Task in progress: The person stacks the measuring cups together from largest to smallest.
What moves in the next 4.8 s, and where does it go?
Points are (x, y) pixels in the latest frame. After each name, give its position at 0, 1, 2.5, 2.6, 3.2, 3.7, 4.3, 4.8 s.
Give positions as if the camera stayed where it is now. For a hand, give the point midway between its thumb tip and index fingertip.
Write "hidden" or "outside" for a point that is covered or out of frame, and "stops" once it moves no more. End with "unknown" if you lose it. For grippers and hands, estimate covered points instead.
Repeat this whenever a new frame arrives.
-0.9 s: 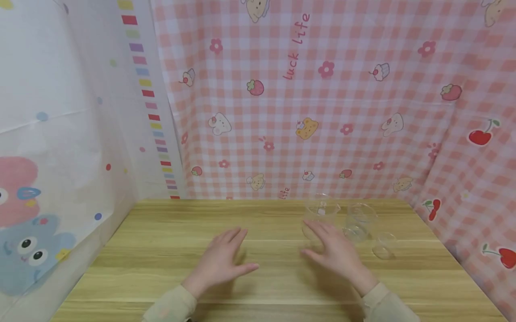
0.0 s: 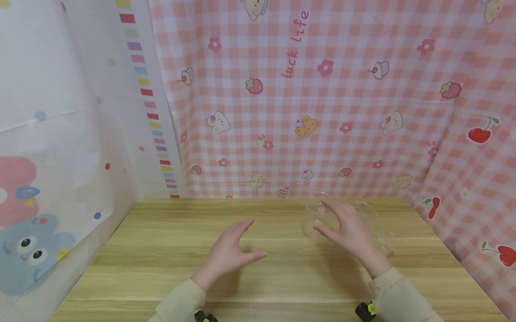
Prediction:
large clear measuring cup: (319, 217) (319, 217) (319, 218) (319, 218) (316, 219) (307, 221) (290, 223) (285, 228)
left hand: (259, 232) (264, 231) (270, 228) (271, 227) (277, 223) (279, 216) stops
right hand: (314, 210) (320, 204) (317, 202) (317, 202) (316, 203) (307, 203) (294, 207) (287, 212)

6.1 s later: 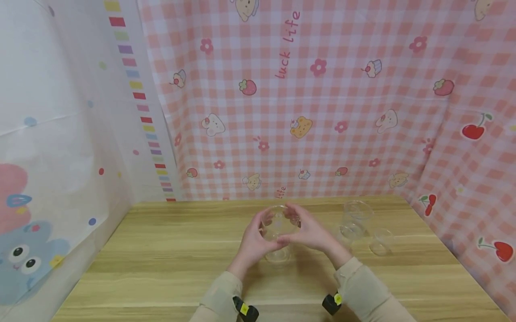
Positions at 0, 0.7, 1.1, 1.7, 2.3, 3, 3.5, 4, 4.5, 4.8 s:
right hand: (280, 217) (279, 219) (282, 220) (286, 223) (288, 226) (294, 227) (300, 224) (311, 219) (321, 214) (329, 210)

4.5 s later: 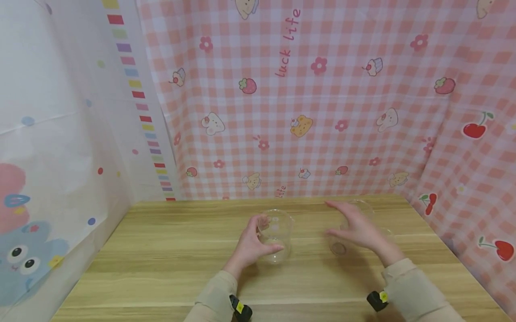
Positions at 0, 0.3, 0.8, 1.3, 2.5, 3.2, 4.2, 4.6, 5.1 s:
medium clear measuring cup: (359, 214) (359, 214) (359, 214) (359, 214) (359, 214) (354, 218) (351, 215) (345, 212) (337, 209)
right hand: (322, 214) (329, 210) (336, 204) (340, 205) (340, 205) (342, 207) (339, 204) (335, 199) (328, 197)

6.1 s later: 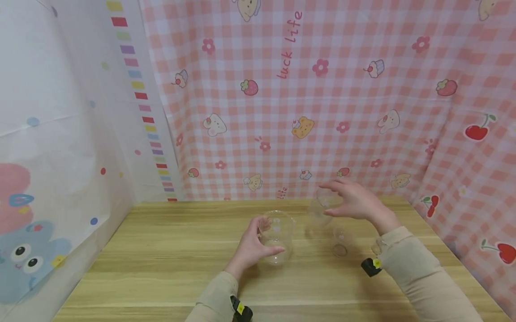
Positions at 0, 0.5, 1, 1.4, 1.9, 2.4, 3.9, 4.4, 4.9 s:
medium clear measuring cup: (324, 206) (319, 202) (313, 198) (306, 198) (292, 203) (284, 211) (275, 229) (273, 233) (272, 235)
right hand: (318, 197) (315, 193) (311, 191) (302, 190) (290, 195) (281, 201) (271, 220) (269, 223) (268, 225)

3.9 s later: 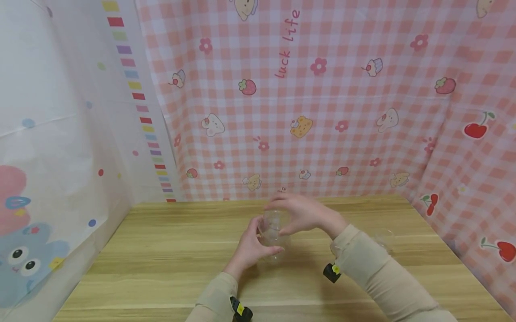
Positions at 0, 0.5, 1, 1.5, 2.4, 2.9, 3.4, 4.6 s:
right hand: (270, 220) (268, 223) (267, 226) (267, 226) (267, 228) (267, 229) (267, 230) (269, 225)

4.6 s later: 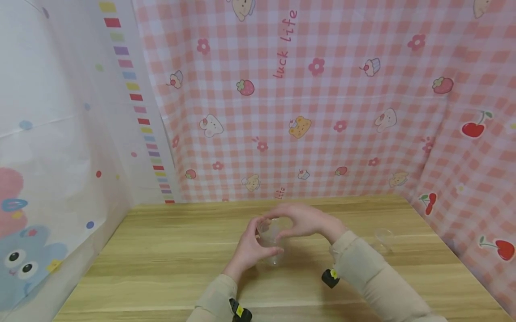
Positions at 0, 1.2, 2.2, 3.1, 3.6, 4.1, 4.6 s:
right hand: (268, 226) (292, 214) (310, 220) (323, 224) (328, 225) (330, 227) (330, 229)

